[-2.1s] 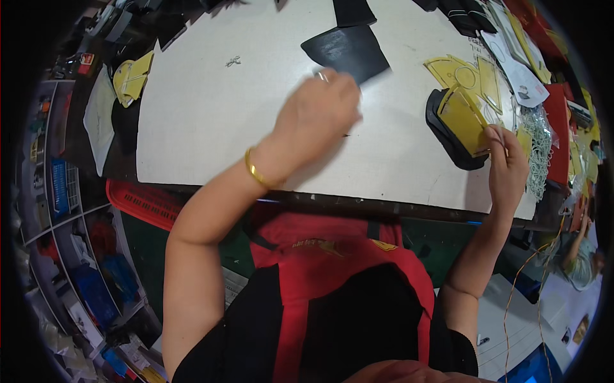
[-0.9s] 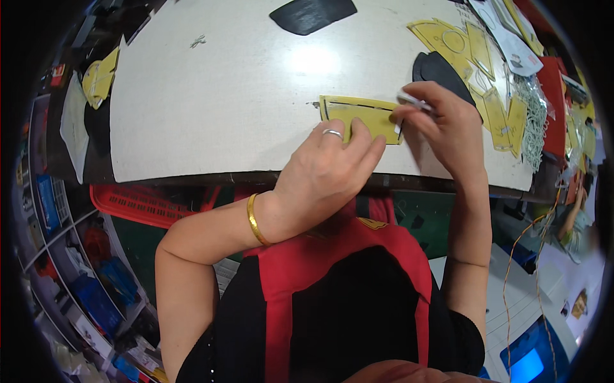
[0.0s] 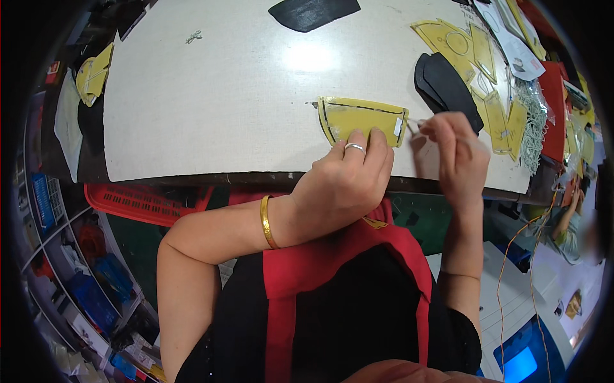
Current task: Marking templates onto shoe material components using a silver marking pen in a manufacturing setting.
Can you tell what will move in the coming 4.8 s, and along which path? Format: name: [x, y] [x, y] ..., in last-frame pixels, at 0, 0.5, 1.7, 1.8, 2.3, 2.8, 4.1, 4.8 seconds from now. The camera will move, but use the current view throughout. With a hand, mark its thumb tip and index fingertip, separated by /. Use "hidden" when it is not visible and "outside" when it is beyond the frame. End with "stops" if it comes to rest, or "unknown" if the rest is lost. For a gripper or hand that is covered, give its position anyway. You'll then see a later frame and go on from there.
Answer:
silver marking pen: [422, 125] [396, 109] [413, 96] [413, 104] [362, 71] [435, 153] [407, 119] [420, 111]
left hand: [369, 164]/[376, 145] [359, 140]/[368, 132] [334, 157]/[354, 136] [342, 160]/[362, 137] [364, 170]/[372, 148] [367, 163]/[372, 148] [339, 155]/[348, 142] [344, 159]/[371, 137]
right hand: [429, 124]/[425, 124] [397, 109]/[405, 106] [393, 116]/[396, 96] [403, 107]/[413, 92] [332, 85]/[342, 84] [418, 131]/[421, 136] [388, 110]/[390, 108] [407, 119]/[416, 106]

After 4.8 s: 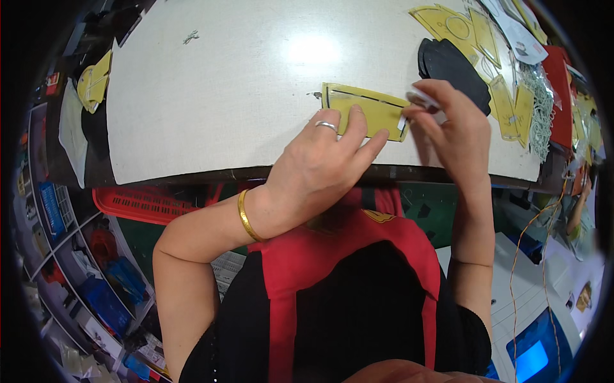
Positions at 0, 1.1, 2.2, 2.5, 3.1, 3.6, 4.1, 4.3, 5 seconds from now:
silver marking pen: [426, 99] [398, 78] [474, 95] [388, 106] [492, 128] [466, 119] [533, 143] hidden hidden
yellow slotted template: [365, 112] [364, 114] [425, 77] [372, 108] [367, 113] stops
stack of black leather pieces: [454, 73] [454, 73] [454, 73] [454, 73] [453, 86] [457, 92] [474, 100] [453, 92] [442, 93]
left hand: [350, 150]/[378, 127] [378, 156]/[388, 138] [379, 122]/[393, 117] [440, 41]/[466, 25] [385, 70]/[419, 68] [404, 88]/[444, 87] [404, 99]/[484, 88] [439, 108]/[498, 83] [397, 91]/[444, 64]
right hand: [413, 107]/[422, 93] [362, 77]/[374, 76] [451, 82]/[451, 81] [402, 95]/[406, 92] [483, 117]/[487, 110] [458, 106]/[470, 91] [501, 107]/[507, 100] [478, 100]/[476, 91] [460, 94]/[474, 87]

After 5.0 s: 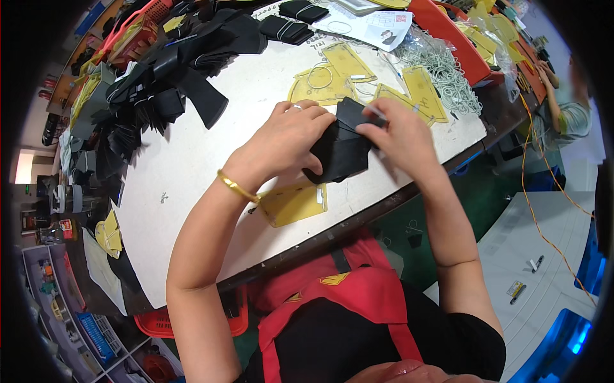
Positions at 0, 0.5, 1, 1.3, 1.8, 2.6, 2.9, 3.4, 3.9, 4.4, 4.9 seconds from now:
silver marking pen: hidden hidden [404, 82] [409, 91] [400, 75] hidden hidden hidden hidden hidden [339, 110]
stack of black leather pieces: [341, 146] [341, 148] [344, 152] [346, 152] [348, 150] [328, 145] [255, 122] [285, 140] [248, 138] [247, 143] [268, 178]
left hand: [314, 167]/[333, 119] [312, 167]/[327, 124] [310, 173]/[339, 134] [327, 178]/[343, 138] [313, 169]/[342, 145] [244, 139]/[231, 128] [275, 123]/[260, 116] [278, 166]/[264, 125] [251, 130]/[255, 122] [237, 132]/[248, 125] [267, 174]/[264, 142]
right hand: [360, 131]/[370, 115] [370, 118]/[371, 102] [390, 105]/[387, 100] [395, 120]/[388, 111] [392, 116]/[385, 109] [332, 146]/[333, 122] [268, 141]/[272, 128] [291, 96]/[281, 90] [322, 76]/[327, 73] [322, 80]/[325, 77] [316, 74]/[308, 112]

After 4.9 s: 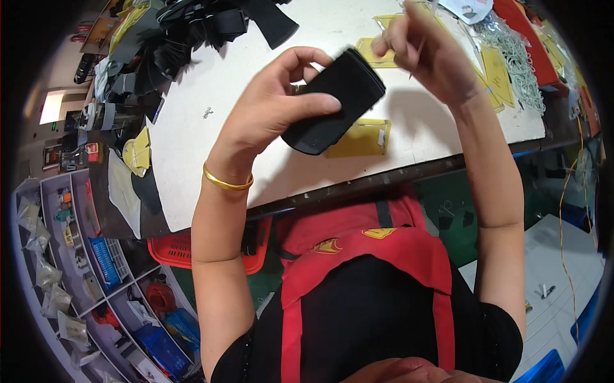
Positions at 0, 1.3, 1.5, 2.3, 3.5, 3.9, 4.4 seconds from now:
silver marking pen: [418, 56] [358, 55] [375, 79] hidden [515, 81] [459, 65] [401, 21]
yellow slotted template: [358, 139] [358, 139] [358, 139] [358, 139] [489, 28] [460, 42] [460, 42]
stack of black leather pieces: [335, 101] [342, 91] [343, 87] [204, 81] hidden hidden hidden
pale rubber band: hidden [346, 88] [338, 81] [189, 89] hidden hidden hidden
left hand: [332, 100]/[332, 70] [332, 95]/[337, 76] [323, 90]/[341, 74] [174, 115]/[174, 84] [322, 67]/[332, 58] outside outside
right hand: [400, 16]/[385, 49] [374, 42]/[355, 55] [353, 74]/[349, 79] [348, 97]/[330, 92] [513, 59]/[513, 48] [452, 46]/[455, 42] [382, 4]/outside

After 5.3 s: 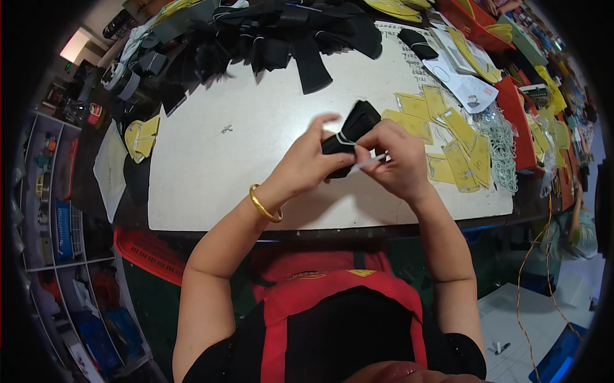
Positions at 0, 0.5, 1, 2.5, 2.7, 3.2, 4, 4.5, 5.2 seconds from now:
silver marking pen: [369, 163] [418, 105] [354, 132] [360, 157] [367, 154] [375, 165] [393, 160] [348, 204] [385, 202]
bundle of black leather pieces: [349, 140] [337, 148] [332, 131] [329, 127] [329, 127] [329, 127] [329, 127] [329, 127] [338, 138]
small stack of black leather pieces: hidden hidden hidden [338, 159] [340, 156] [338, 178] [357, 177] [339, 181] hidden
pale rubber band: [345, 140] [401, 101] hidden [428, 109] stops
left hand: [356, 161]/[343, 129] [335, 170]/[321, 159] [315, 147]/[316, 115] [310, 167]/[329, 135] [312, 166]/[333, 139] [318, 182]/[334, 176] [342, 190]/[341, 169] [329, 189]/[324, 144] [328, 162]/[335, 114]
right hand: [360, 146]/[366, 141] [398, 108]/[404, 103] [345, 147]/[352, 132] [355, 166]/[357, 149] [357, 166]/[357, 144] [372, 180]/[366, 162] [371, 166]/[357, 158] [353, 198]/[349, 178] [386, 198]/[388, 193]

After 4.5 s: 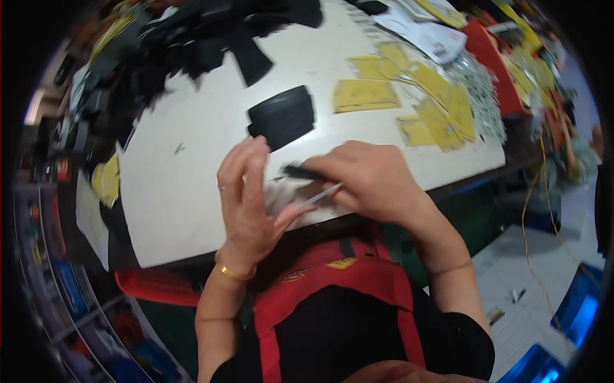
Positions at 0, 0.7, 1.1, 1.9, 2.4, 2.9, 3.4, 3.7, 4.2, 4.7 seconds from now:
silver marking pen: [322, 195] [364, 184] [432, 57] [376, 97] [327, 137] [313, 162] [350, 138] [357, 135] [308, 171] [341, 152]
yellow slotted template: [429, 81] [429, 81] [435, 85] [412, 94] stops
yellow slotted template with two white tabs: [372, 67] [372, 67] [372, 67] [374, 36] [331, 173] [316, 194] [320, 188] [319, 190] [306, 196] [311, 192]
bundle of black leather pieces: [282, 117] [298, 124] [285, 107] [277, 104] [274, 118] stops
black leather piece: hidden hidden hidden [282, 142] [315, 194] hidden hidden hidden hidden hidden
left hand: [297, 185]/[277, 141] [295, 151]/[289, 98] [288, 144]/[272, 90] [266, 160]/[279, 136] [308, 229]/[313, 216] [318, 224]/[320, 211] [313, 216]/[321, 198] [327, 218]/[336, 194] [344, 224]/[344, 200] [346, 218]/[341, 203]
right hand: [326, 187]/[318, 167] [365, 178]/[366, 172] [425, 67]/[421, 64] [379, 28]/[375, 26] [329, 147]/[330, 142] [316, 176]/[318, 167] [351, 164]/[350, 150] [354, 144]/[363, 139] [291, 189]/[301, 181] [314, 165]/[325, 160]

